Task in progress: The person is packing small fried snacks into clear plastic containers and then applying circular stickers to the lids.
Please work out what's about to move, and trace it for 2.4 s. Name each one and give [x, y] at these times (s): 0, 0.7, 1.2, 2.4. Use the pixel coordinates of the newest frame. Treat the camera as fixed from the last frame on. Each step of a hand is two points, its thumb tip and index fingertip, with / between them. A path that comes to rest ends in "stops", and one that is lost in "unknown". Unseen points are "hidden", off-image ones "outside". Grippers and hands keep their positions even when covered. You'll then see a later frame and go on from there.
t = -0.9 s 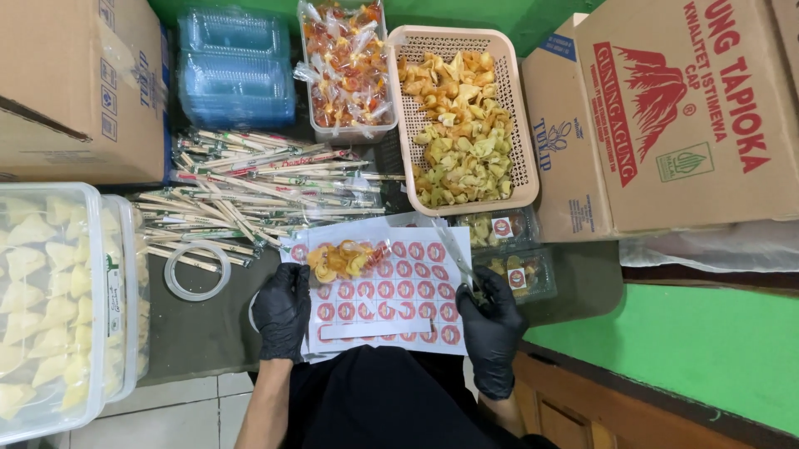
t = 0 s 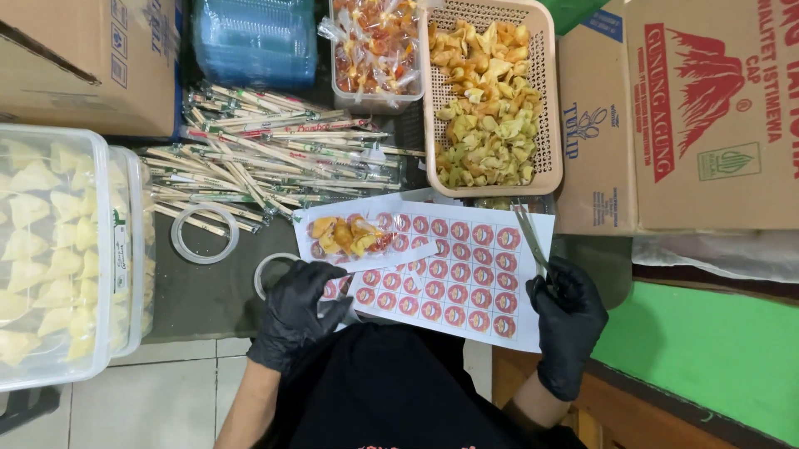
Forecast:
sheet of round red stickers: [449, 274] [458, 279] [481, 271] [398, 220]
metal scissors: [533, 243] [546, 250] [566, 257] [493, 260]
left hand: [349, 293]/[339, 274] [349, 309]/[342, 295] [322, 307]/[339, 306] [370, 252]/[297, 212]
right hand: [533, 285]/[554, 264] [543, 285]/[563, 266] [562, 307]/[589, 280] [475, 287]/[490, 267]

